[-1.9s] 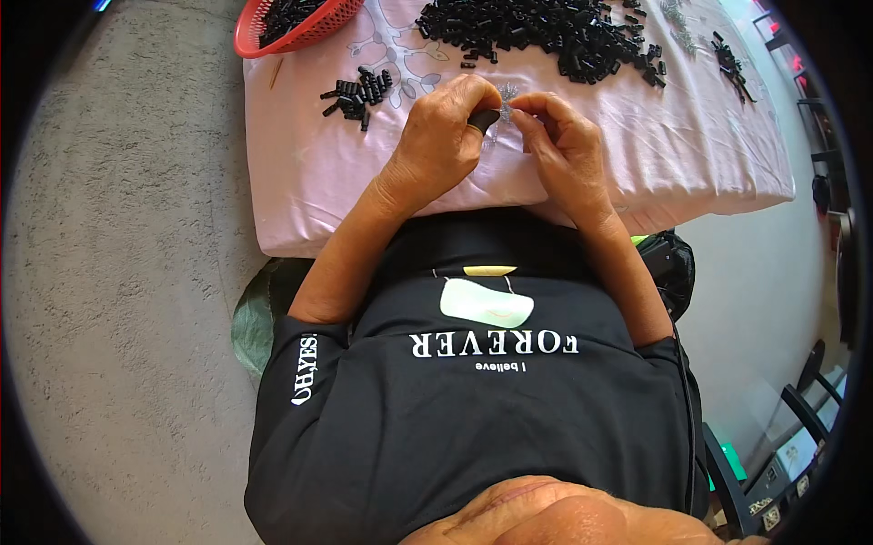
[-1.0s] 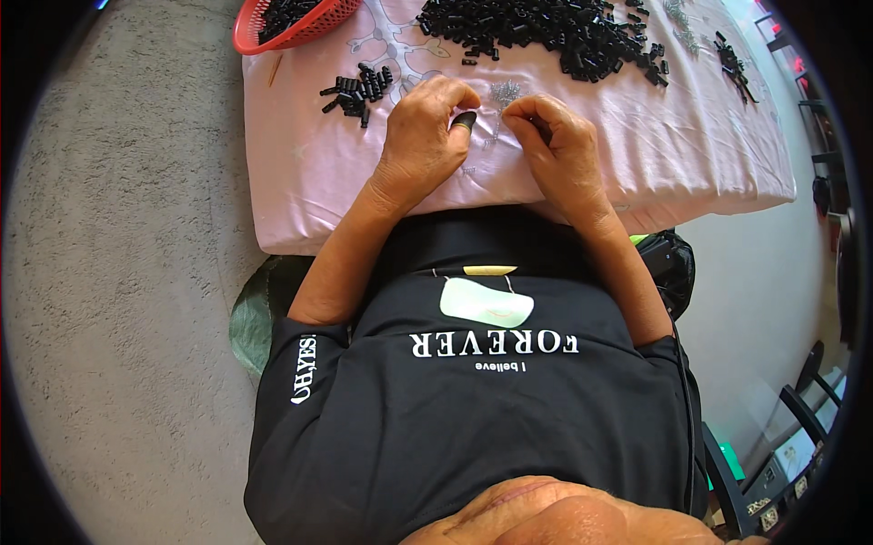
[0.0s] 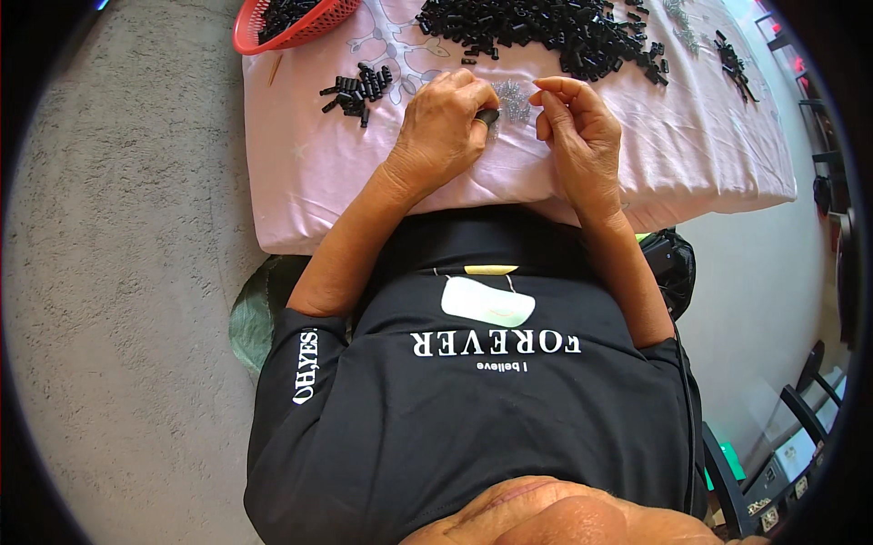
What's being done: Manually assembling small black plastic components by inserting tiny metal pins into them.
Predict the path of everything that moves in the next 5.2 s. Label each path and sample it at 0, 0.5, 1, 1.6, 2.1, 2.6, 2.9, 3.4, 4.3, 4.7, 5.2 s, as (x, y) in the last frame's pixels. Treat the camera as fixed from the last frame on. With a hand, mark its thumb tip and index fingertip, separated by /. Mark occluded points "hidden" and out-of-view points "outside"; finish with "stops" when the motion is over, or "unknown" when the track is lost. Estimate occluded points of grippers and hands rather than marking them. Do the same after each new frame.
black plastic clip piece: hidden hidden hidden (542, 122) (537, 129) (560, 137) (546, 143) (550, 139) (557, 133) (533, 133) (555, 126)
left hand: (474, 116)/(490, 105) (479, 115)/(492, 103) (467, 109)/(476, 101) (469, 117)/(478, 110) (471, 122)/(482, 115) (466, 125)/(483, 112) (463, 124)/(479, 113) (472, 131)/(493, 118) (452, 130)/(475, 118) (465, 127)/(487, 112) (441, 123)/(462, 108)
right hand: (543, 96)/(537, 86) (539, 98)/(533, 87) (533, 100)/(527, 91) (513, 113)/(512, 102) (506, 120)/(502, 108) (529, 121)/(527, 104) (522, 135)/(516, 116) (548, 108)/(543, 95) (521, 120)/(521, 108) (502, 124)/(504, 121) (513, 115)/(519, 105)

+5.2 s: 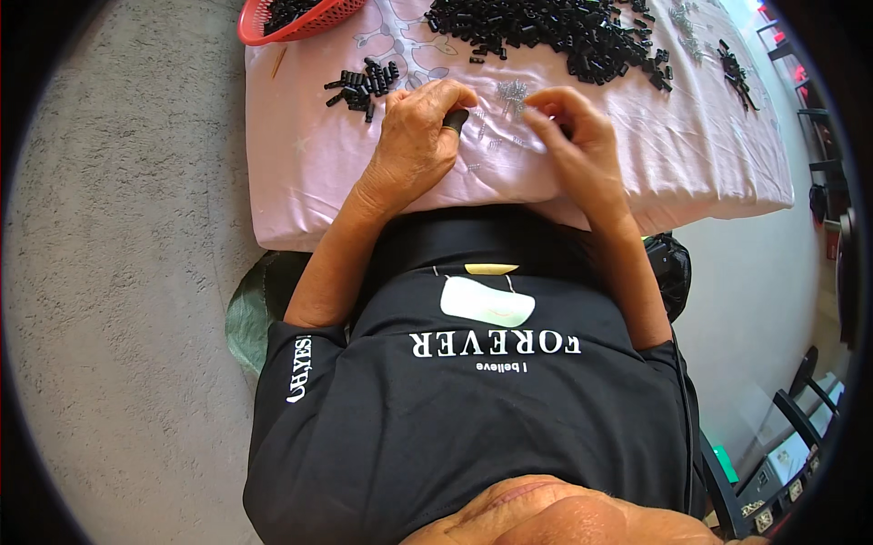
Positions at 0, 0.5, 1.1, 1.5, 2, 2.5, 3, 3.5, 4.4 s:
black plastic clip piece: (563, 128) (577, 117) (552, 116) (547, 113) (545, 116) (536, 118) (526, 126) (544, 95) (543, 97)
left hand: (449, 121)/(471, 107) (450, 169)/(484, 161) (471, 128)/(478, 113) (510, 119)/(524, 102) (510, 118)/(524, 101) (508, 117)/(520, 97) (502, 125)/(519, 99) (449, 57)/(464, 46) (505, 96)/(514, 87)
right hand: (522, 115)/(528, 106) (569, 116)/(558, 99) (552, 114)/(535, 99) (560, 110)/(547, 103) (558, 112)/(549, 102) (536, 129)/(532, 113) (537, 129)/(524, 118) (556, 98)/(545, 88) (554, 98)/(542, 92)

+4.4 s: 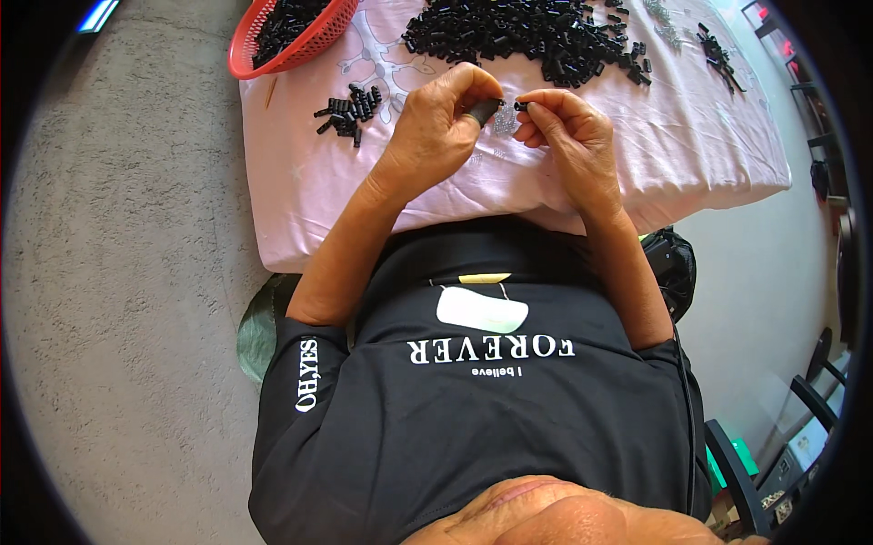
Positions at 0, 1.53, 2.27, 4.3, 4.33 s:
black plastic clip piece: (521, 106) (528, 125) (537, 118) (526, 133) (526, 133)
black plastic clip piece: (498, 102) (521, 126) (532, 121) hidden hidden
left hand: (484, 109)/(492, 99) (508, 139)/(514, 130) (519, 141)/(515, 128) (529, 149)/(530, 117) (529, 150)/(530, 118)

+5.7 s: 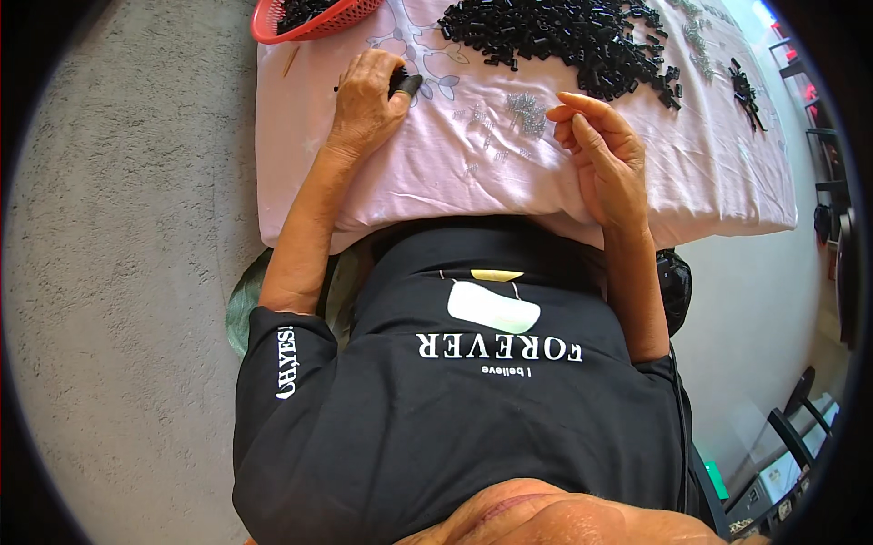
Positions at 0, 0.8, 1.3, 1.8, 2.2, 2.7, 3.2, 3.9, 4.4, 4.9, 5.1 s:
black plastic clip piece: hidden hidden (512, 74) (502, 80) (546, 117) (552, 113) (551, 121) (554, 109) stops
black plastic clip piece: hidden hidden hidden hidden hidden hidden (487, 51) (546, 110) hidden hidden hidden
left hand: (409, 82)/(402, 66) (446, 71)/(458, 61) (488, 69)/(505, 60) (471, 81)/(487, 73) (501, 114)/(526, 105) (456, 46)/(471, 32) (466, 57)/(481, 43) (525, 107)/(545, 97) (490, 150)/(523, 140) (519, 116)/(532, 105) (529, 114)/(540, 105)

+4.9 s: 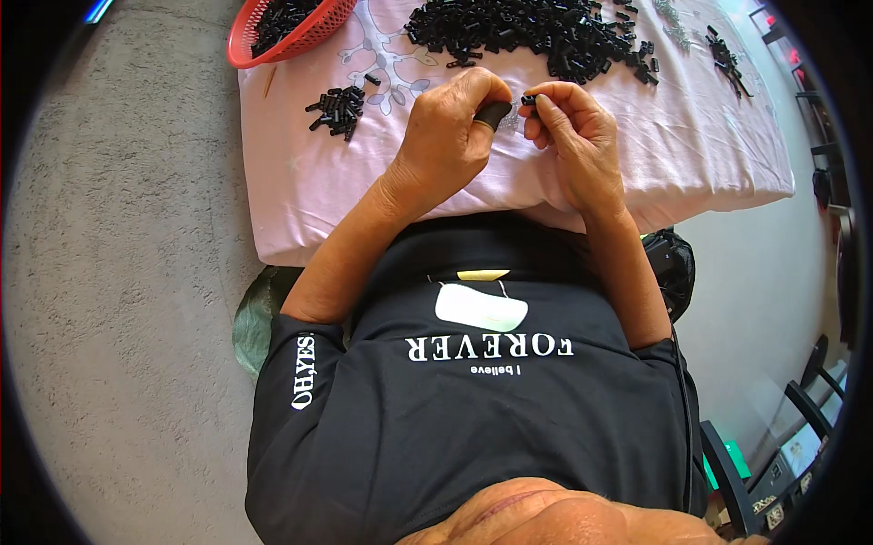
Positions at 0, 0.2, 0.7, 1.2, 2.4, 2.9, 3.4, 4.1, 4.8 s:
black plastic clip piece: (528, 99) (527, 102) (534, 94) (536, 93) (533, 98) (533, 103) (535, 110) (540, 115) (554, 122)
left hand: (490, 111)/(501, 99) (500, 108)/(509, 98) (509, 105)/(516, 94) (520, 115)/(530, 101) (510, 108)/(519, 96) (512, 111)/(516, 102) (524, 123)/(521, 107) (533, 131)/(544, 92) (547, 134)/(555, 106)
right hand: (539, 101)/(528, 95) (535, 102)/(525, 97) (548, 94)/(535, 90) (547, 93)/(537, 87) (544, 99)/(534, 92) (542, 104)/(535, 94) (545, 106)/(532, 98) (549, 106)/(543, 83) (561, 115)/(559, 104)

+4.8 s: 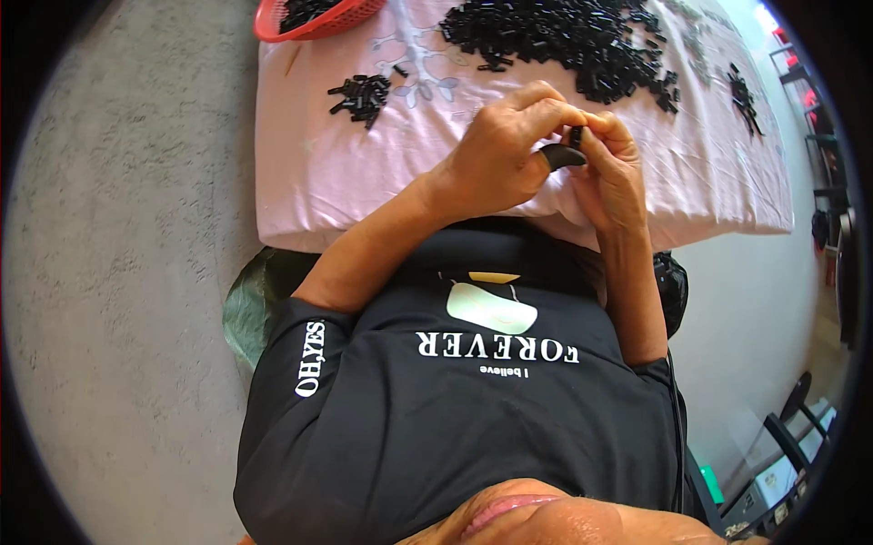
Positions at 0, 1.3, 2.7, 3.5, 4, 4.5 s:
black plastic clip piece: hidden hidden (548, 117) (537, 126) (534, 134) (537, 120)
left hand: (568, 147)/(580, 121) (427, 66)/(442, 46) (454, 130)/(473, 118) (504, 135)/(514, 122) (498, 122)/(506, 113) (463, 70)/(477, 60)
right hand: (582, 130)/(582, 120) (582, 115)/(564, 97) (552, 124)/(549, 109) (547, 130)/(539, 118) (543, 138)/(535, 127) (548, 126)/(542, 116)

